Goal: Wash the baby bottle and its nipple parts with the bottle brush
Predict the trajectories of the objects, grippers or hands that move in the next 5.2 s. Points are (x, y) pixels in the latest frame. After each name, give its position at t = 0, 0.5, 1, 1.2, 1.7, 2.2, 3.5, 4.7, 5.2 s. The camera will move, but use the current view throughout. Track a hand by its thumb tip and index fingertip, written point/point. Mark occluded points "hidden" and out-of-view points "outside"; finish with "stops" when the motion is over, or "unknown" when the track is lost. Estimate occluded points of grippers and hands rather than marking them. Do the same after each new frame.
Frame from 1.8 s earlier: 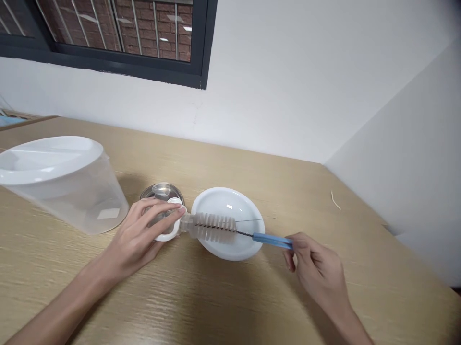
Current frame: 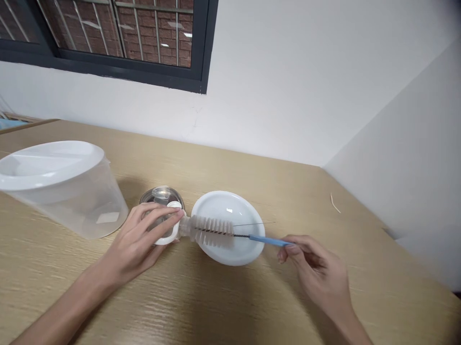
right hand: (287, 243)/(282, 246) (281, 246)/(282, 232) (281, 244)/(287, 226) (285, 246)/(291, 234) (282, 246)/(290, 233) (299, 243)/(291, 251) (290, 243)/(287, 240) (284, 246)/(289, 240) (282, 245)/(291, 236)

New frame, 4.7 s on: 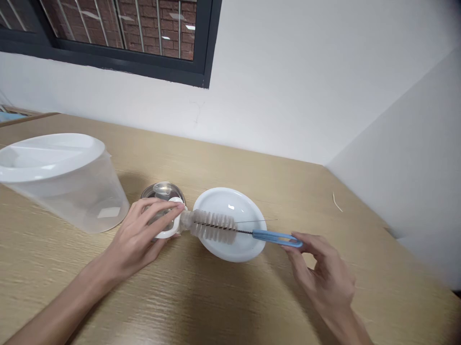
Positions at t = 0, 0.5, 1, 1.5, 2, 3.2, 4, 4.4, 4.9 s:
right hand: (287, 243)/(292, 237) (285, 243)/(295, 234) (301, 250)/(294, 248) (300, 249)/(294, 252) (297, 249)/(293, 243) (285, 241)/(285, 229) (292, 238)/(284, 254) (280, 242)/(281, 231) (272, 244)/(263, 234)

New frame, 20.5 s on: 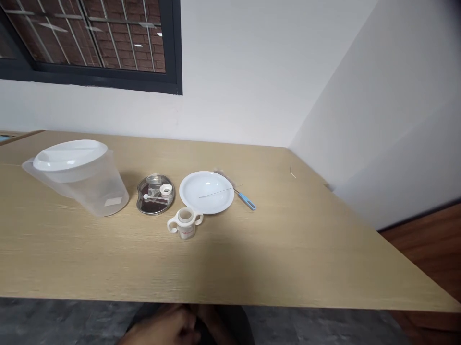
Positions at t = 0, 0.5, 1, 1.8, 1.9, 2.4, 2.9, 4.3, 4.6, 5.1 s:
translucent bottle insert with straw: (156, 199) (156, 199) (156, 199) (164, 200) (165, 197) (151, 176) (170, 185) (187, 215) stops
left hand: (197, 339)/(192, 341) (134, 202)/(132, 211) (152, 183)/(152, 182) (170, 200)/(172, 196) (168, 198)/(168, 192) (152, 179)/(145, 166) (168, 187)/(162, 172) (182, 217)/(190, 200) (182, 220)/(186, 199) (162, 190)/(161, 181)

